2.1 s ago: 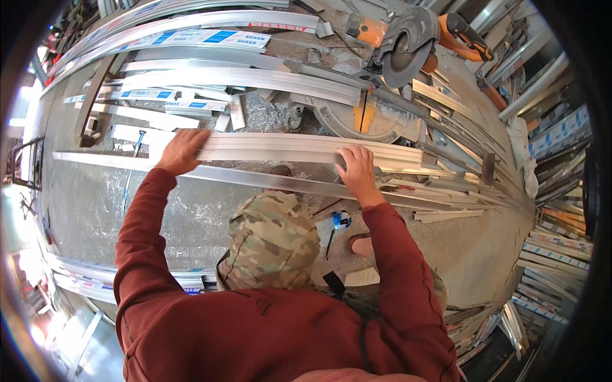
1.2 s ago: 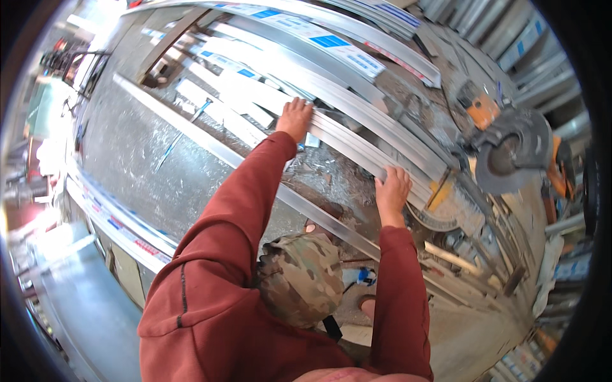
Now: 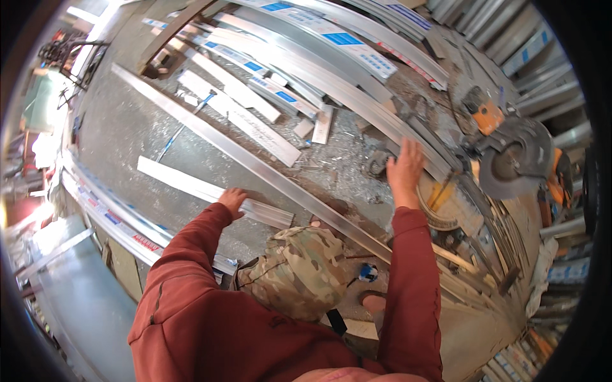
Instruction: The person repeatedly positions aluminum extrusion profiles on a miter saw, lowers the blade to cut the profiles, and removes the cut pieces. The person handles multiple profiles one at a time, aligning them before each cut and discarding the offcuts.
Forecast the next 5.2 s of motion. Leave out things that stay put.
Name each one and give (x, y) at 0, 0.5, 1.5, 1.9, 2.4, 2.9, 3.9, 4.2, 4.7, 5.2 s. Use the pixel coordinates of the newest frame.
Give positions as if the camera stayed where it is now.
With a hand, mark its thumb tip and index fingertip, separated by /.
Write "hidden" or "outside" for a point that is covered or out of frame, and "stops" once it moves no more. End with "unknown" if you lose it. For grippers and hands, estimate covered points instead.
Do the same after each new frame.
short ribbed aluminum profile: (212, 193) (191, 200) stops
medium-length silver aluminum profile: (333, 88) (298, 122) (251, 112) stops
long ribbed aluminum profile: (253, 164) (253, 164) (241, 146) (323, 176) (381, 173) (396, 156) (413, 152) (411, 150) (384, 127) (355, 102)
orange and grey miter saw head: (516, 156) (516, 156) (516, 156) (516, 156) (516, 156) (516, 156) (516, 156) (516, 156) (512, 157) (502, 174)
left hand: (242, 213)/(247, 197) (324, 157)/(321, 156) (264, 157)/(251, 156) (279, 131)/(297, 130) (307, 118)/(309, 98) (317, 103)/(317, 82) (347, 98)/(349, 99) (363, 110)/(364, 112) (377, 120)/(373, 119) (382, 122)/(370, 120)
right hand: (394, 157)/(407, 138) (356, 193)/(363, 182) (364, 252)/(370, 243) (384, 261)/(403, 252) (437, 254)/(454, 249) (458, 237)/(476, 234) (467, 222)/(472, 224) (470, 228)/(476, 228) (563, 166)/(572, 166) (522, 206)/(518, 225)

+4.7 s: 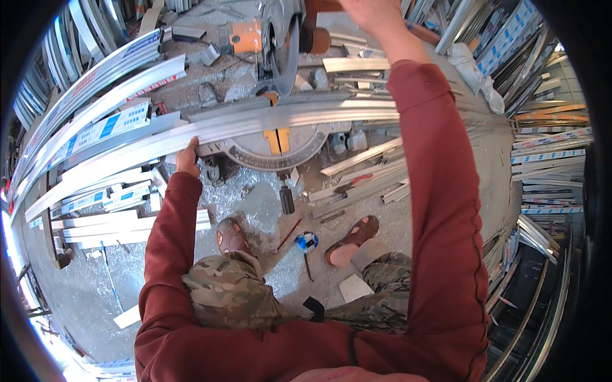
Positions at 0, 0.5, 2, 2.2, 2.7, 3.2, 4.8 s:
long ribbed aluminum profile: (215, 129) (178, 138) (166, 141) (166, 141) (163, 141) (156, 145) (95, 154)
orange and grey miter saw head: (285, 40) (295, 62) (295, 85) (295, 87) (293, 90) (294, 89) (280, 46)
left hand: (194, 137)/(194, 138) (204, 130)/(200, 137) (200, 130)/(197, 130) (200, 130)/(196, 132) (198, 130)/(195, 131) (199, 132)/(196, 137) (107, 173)/(115, 163)
right hand: outside (319, 63)/(358, 77) (315, 131)/(345, 132) (315, 134)/(343, 133) (313, 141)/(339, 137) (312, 148)/(337, 140) (381, 85)/(381, 75)

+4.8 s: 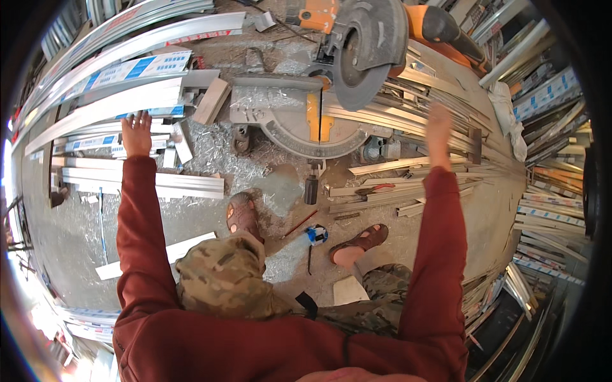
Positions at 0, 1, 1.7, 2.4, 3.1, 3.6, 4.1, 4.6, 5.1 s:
long ribbed aluminum profile: (105, 109) (72, 128) stops
short ribbed aluminum profile: (402, 124) (397, 167) (430, 185) (78, 243) (153, 261) (139, 276) stops
left hand: (115, 131)/(125, 121) (173, 200)/(184, 208) (241, 186)/(241, 171) (131, 262)/(133, 257) (168, 248)/(173, 245) (234, 319)/(239, 317) (309, 331)/(298, 314) (421, 307)/(380, 296) (478, 151)/(448, 174)
right hand: (424, 100)/(426, 90) (381, 166)/(384, 164) (385, 179)/(374, 172) (286, 261)/(281, 237) (391, 284)/(391, 275) (400, 251)/(401, 251) (399, 304)/(396, 303) (454, 312)/(443, 325) (530, 116)/(526, 133)

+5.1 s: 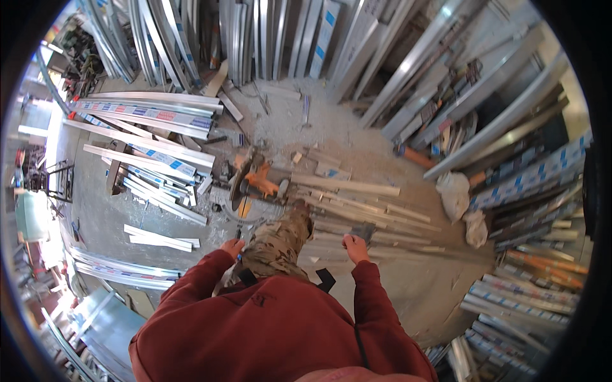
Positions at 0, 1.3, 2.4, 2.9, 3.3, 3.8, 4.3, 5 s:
wide channeled aluminum profile: hidden (284, 3) (257, 18) (292, 67) (321, 119) (344, 324) outside outside
narrow grey aluminum profile: hidden hidden outside (266, 3) (242, 15) (136, 118) (161, 253) (164, 232)
left hand: (242, 244)/(241, 247) (305, 149)/(305, 155) (278, 12)/(257, 7) (300, 67)/(273, 73) (318, 106)/(295, 123) (344, 302)/(320, 323) outside outside
right hand: (345, 237)/(343, 246) outside outside outside (226, 4)/outside (79, 72)/(76, 64) (143, 259)/(122, 235) (145, 234)/(136, 206)

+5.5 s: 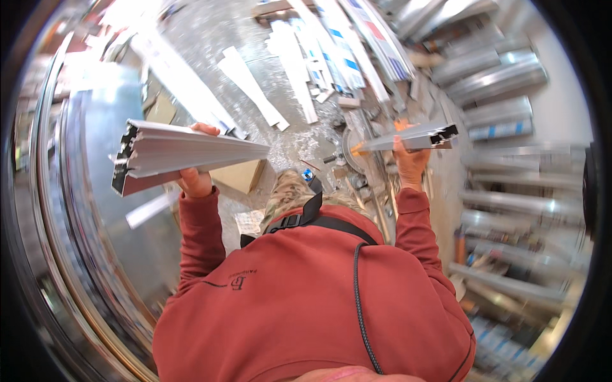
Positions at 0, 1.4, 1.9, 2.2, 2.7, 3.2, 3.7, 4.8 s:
wide channeled aluminum profile: (186, 153) (305, 117) (317, 139) (305, 128) stops
narrow grey aluminum profile: (409, 140) (348, 214) (357, 203) (353, 193) (366, 189) (381, 186) (383, 181) (384, 186)
left hand: (182, 169)/(196, 126) (306, 148)/(309, 141) (313, 145)/(320, 137) (330, 122)/(327, 117) (344, 113)/(347, 113) (360, 126)/(363, 122) (361, 124)/(363, 123) (410, 129)/(419, 122)
right hand: (392, 137)/(413, 124) (373, 269)/(374, 266) (375, 260)/(378, 260) (370, 265)/(375, 264) (374, 223)/(382, 231) (391, 203)/(388, 204) (391, 203)/(391, 203) (377, 178)/(392, 188)

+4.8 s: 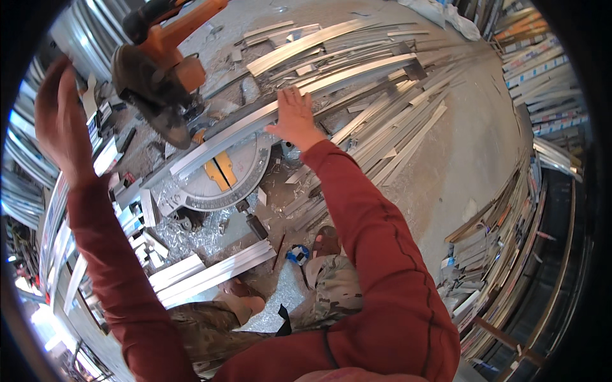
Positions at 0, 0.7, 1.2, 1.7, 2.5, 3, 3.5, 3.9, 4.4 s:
orange and grey miter saw head: (158, 84) (169, 107) (171, 126) (180, 136) (172, 122) (171, 115) (183, 126) stops
narrow grey aluminum profile: (282, 105) (289, 102) (278, 105) (286, 101) (286, 100) (306, 86) stops
left hand: (73, 79)/(65, 67) (220, 41)/(198, 51) (218, 67)/(192, 64) (229, 87)/(208, 76) (236, 109)/(219, 89) (253, 129)/(251, 99) (261, 164)/(248, 154) (266, 177)/(256, 165) (270, 185)/(262, 171)
right hand: (267, 124)/(281, 89) (276, 118)/(288, 96) (268, 121)/(279, 100) (267, 122)/(279, 99) (267, 121)/(279, 98) (266, 122)/(278, 99) stops

